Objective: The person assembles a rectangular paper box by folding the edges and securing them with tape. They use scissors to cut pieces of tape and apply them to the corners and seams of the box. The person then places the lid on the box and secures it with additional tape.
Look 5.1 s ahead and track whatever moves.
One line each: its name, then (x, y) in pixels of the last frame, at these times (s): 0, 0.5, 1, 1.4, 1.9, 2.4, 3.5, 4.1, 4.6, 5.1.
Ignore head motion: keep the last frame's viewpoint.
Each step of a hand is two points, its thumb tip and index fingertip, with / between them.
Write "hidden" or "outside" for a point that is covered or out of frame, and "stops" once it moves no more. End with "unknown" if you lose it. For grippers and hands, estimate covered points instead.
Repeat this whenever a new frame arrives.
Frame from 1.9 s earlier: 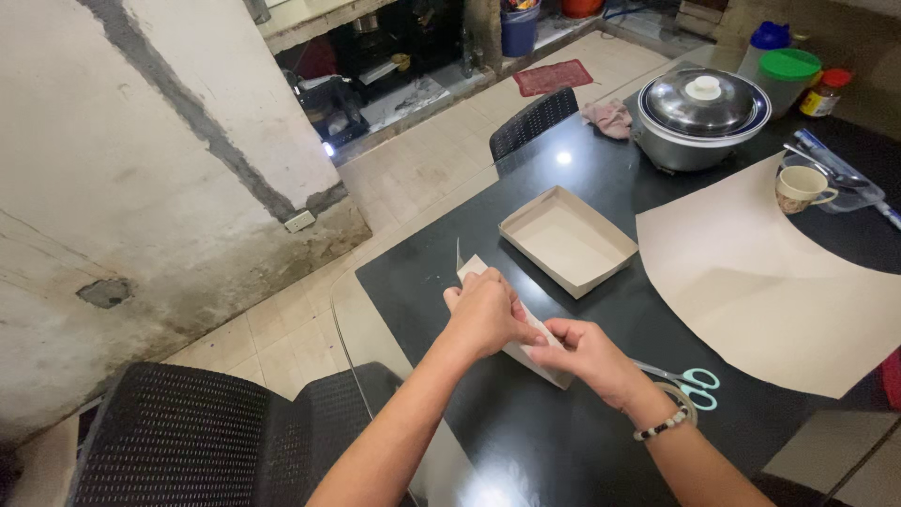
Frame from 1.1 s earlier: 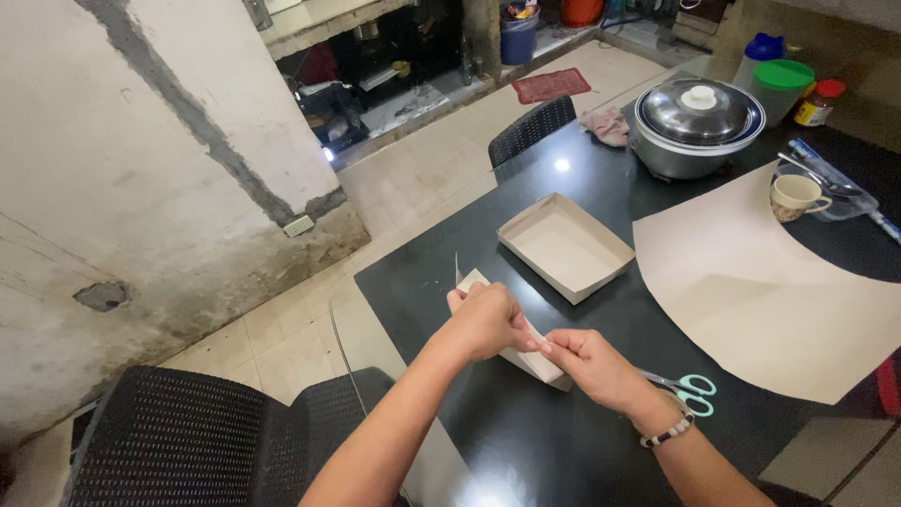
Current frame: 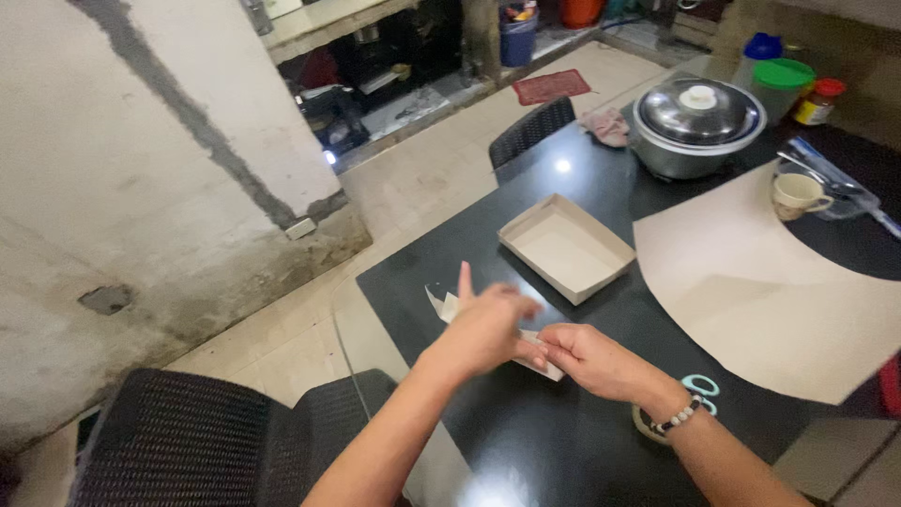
tan paper box tray: (504, 335) (496, 307) (487, 329) (494, 338) (484, 337) stops
roll of clear tape: (656, 420) (656, 420) (656, 420) (656, 420) (660, 407) (582, 376) (560, 409) (583, 410) (573, 409) (563, 390)
scissors with mint handles: (694, 392) (694, 392) (694, 392) (694, 392) (694, 392) (694, 392) (694, 392) (694, 392) (677, 388) (656, 402)
left hand: (545, 355)/(536, 306) (543, 350)/(527, 346) (535, 382)/(529, 374) (544, 403)/(531, 396) (518, 406)/(517, 401) (573, 401)/(559, 356) (558, 365)/(557, 365) (584, 382)/(589, 375) (565, 375)/(571, 341) (564, 359)/(567, 326)
right hand: (543, 350)/(549, 363) (543, 353)/(556, 351) (555, 379)/(544, 373) (554, 396)/(553, 395) (656, 440)/(648, 412) (585, 405)/(580, 395) (591, 366)/(552, 382) (591, 369)/(591, 377) (695, 401)/(689, 391) (661, 415)/(653, 400)

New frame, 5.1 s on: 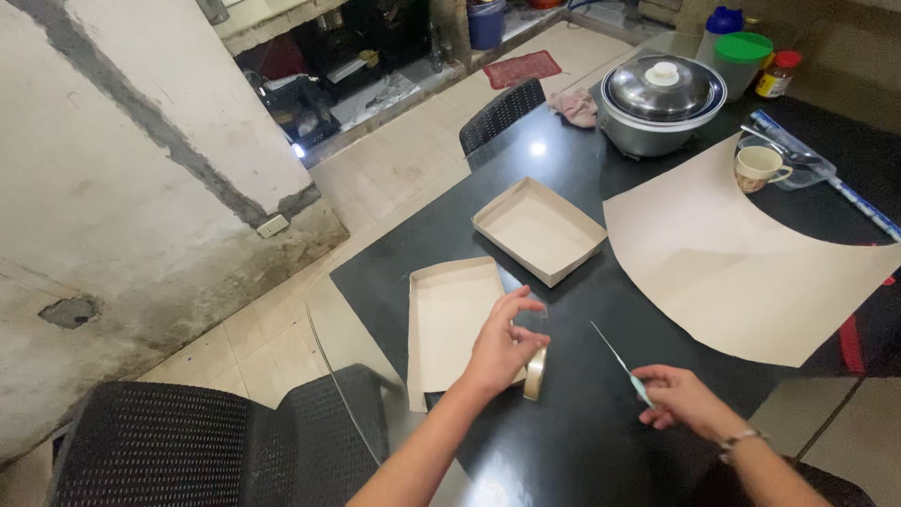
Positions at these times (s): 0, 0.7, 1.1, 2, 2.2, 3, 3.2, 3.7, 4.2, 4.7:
roll of clear tape: (535, 372) (540, 371) (540, 368) (576, 352) (583, 353) (606, 388) (614, 389) stops
scissors with mint handles: (631, 377) (611, 360) (615, 357) (637, 373) stops
left hand: (541, 342)/(541, 309) (557, 346)/(565, 311) (557, 346)/(561, 294) (568, 344)/(550, 295) (566, 360)/(575, 339) (511, 391)/(514, 341) (518, 399)/(526, 350) (515, 402)/(522, 355) (520, 381)/(505, 351) (504, 366)/(501, 365)
right hand: (639, 390)/(632, 376) (615, 386)/(608, 359) (626, 377)/(614, 354) (579, 348)/(579, 330) (582, 347)/(581, 341) (582, 386)/(584, 362) (558, 354)/(555, 352) (537, 358)/(536, 361) (532, 362)/(543, 361) (524, 367)/(523, 362)

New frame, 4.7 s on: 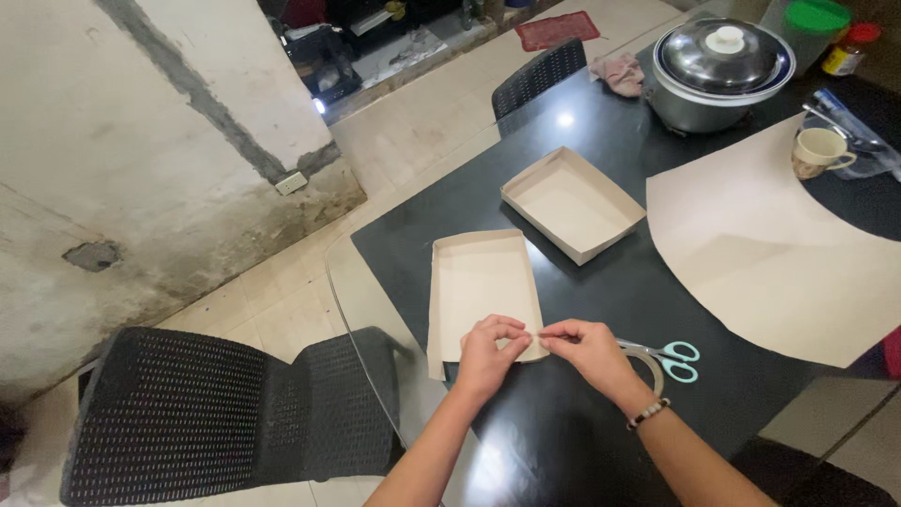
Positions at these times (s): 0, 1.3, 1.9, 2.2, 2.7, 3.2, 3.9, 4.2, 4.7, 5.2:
tan paper box tray: (484, 296) (473, 270) (479, 264) (481, 264) (487, 265) (491, 268) (490, 254) (512, 276) (522, 287) (519, 284)
left hand: (527, 342)/(524, 340) (485, 311)/(477, 301) (494, 296)/(487, 284) (496, 296)/(490, 284) (504, 296)/(498, 283) (512, 299)/(494, 275) (520, 319)/(512, 317) (505, 345)/(522, 334) (449, 362)/(469, 342) (472, 350)/(471, 349)
right hand: (547, 343)/(546, 338) (503, 297)/(497, 298) (511, 290)/(501, 288) (514, 289)/(505, 288) (512, 299)/(511, 292) (519, 302)/(517, 296) (534, 318)/(538, 318) (562, 342)/(551, 339) (528, 367)/(519, 346) (501, 348)/(502, 350)

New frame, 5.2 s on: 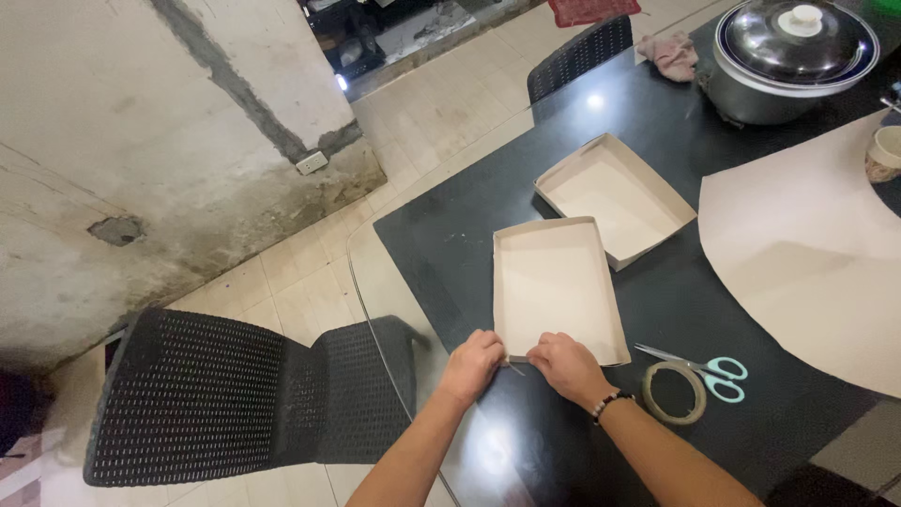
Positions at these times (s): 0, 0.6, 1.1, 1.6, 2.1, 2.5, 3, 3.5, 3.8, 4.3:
tan paper box tray: (556, 292) (556, 301) (554, 307) (554, 308) (556, 309) (557, 311) (559, 307) (579, 318) (587, 343) (587, 343)
roll of clear tape: (674, 393) (674, 393) (674, 393) (674, 393) (674, 393) (674, 393) (674, 393) (679, 384) (652, 360) (618, 360)
left hand: (500, 359)/(499, 358) (513, 363)/(512, 359) (507, 371)/(505, 360) (504, 375)/(504, 363) (508, 374)/(507, 372) (511, 378)/(508, 369) (513, 375)/(517, 375) (512, 374)/(523, 362) (568, 375)/(569, 346) (613, 347)/(615, 342)
right hand: (531, 358)/(532, 359) (528, 363)/(528, 366) (524, 375)/(522, 375) (521, 378)/(520, 376) (522, 379)/(519, 379) (526, 376)/(526, 379) (577, 373)/(580, 364) (669, 419)/(674, 409) (655, 402)/(659, 389) (629, 400)/(624, 392)

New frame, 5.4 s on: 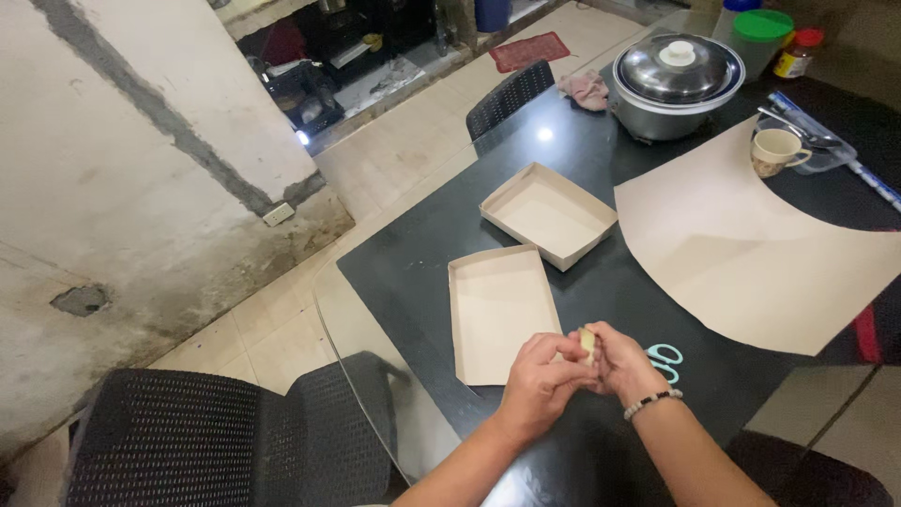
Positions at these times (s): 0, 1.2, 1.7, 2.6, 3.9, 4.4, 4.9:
roll of clear tape: (588, 349) (528, 340) (526, 343) (531, 350) (621, 346) stops
scissors with mint handles: (659, 362) (608, 353) (581, 332) (640, 367) (626, 353) stops
left hand: (583, 381)/(592, 375) (531, 326)/(534, 296) (529, 323)/(535, 292) (533, 330)/(518, 269) (520, 340)/(501, 287) (514, 352)/(509, 309) (525, 353)/(520, 315)
right hand: (588, 325)/(576, 334) (624, 368)/(611, 341) (598, 352)/(581, 333) (642, 385)/(645, 366) (597, 346)/(597, 340) (600, 354)/(598, 315) (519, 314)/(520, 318)

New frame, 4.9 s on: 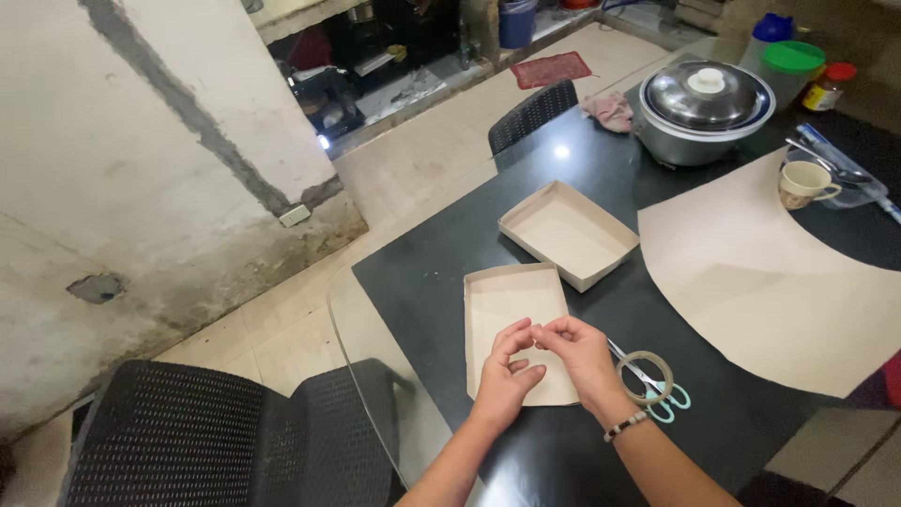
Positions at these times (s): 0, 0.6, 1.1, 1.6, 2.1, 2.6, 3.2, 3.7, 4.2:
tan paper box tray: (520, 332) (520, 332) (520, 332) (515, 326) (517, 331) (523, 333) (522, 318) (525, 320) (509, 314)
left hand: (543, 372)/(540, 332) (533, 375)/(532, 339) (481, 375)/(484, 334) (473, 398)/(477, 384) (485, 398)/(486, 386) (482, 403)/(500, 369) (486, 387)/(490, 367) (488, 381)/(490, 378) (497, 373)/(498, 368)
right hand: (538, 332)/(539, 335) (545, 348)/(541, 351) (536, 353)/(538, 359) (526, 411)/(507, 364) (524, 398)/(516, 358) (530, 392)/(524, 351) (535, 377)/(518, 338) (531, 383)/(514, 344) (535, 372)/(537, 368)

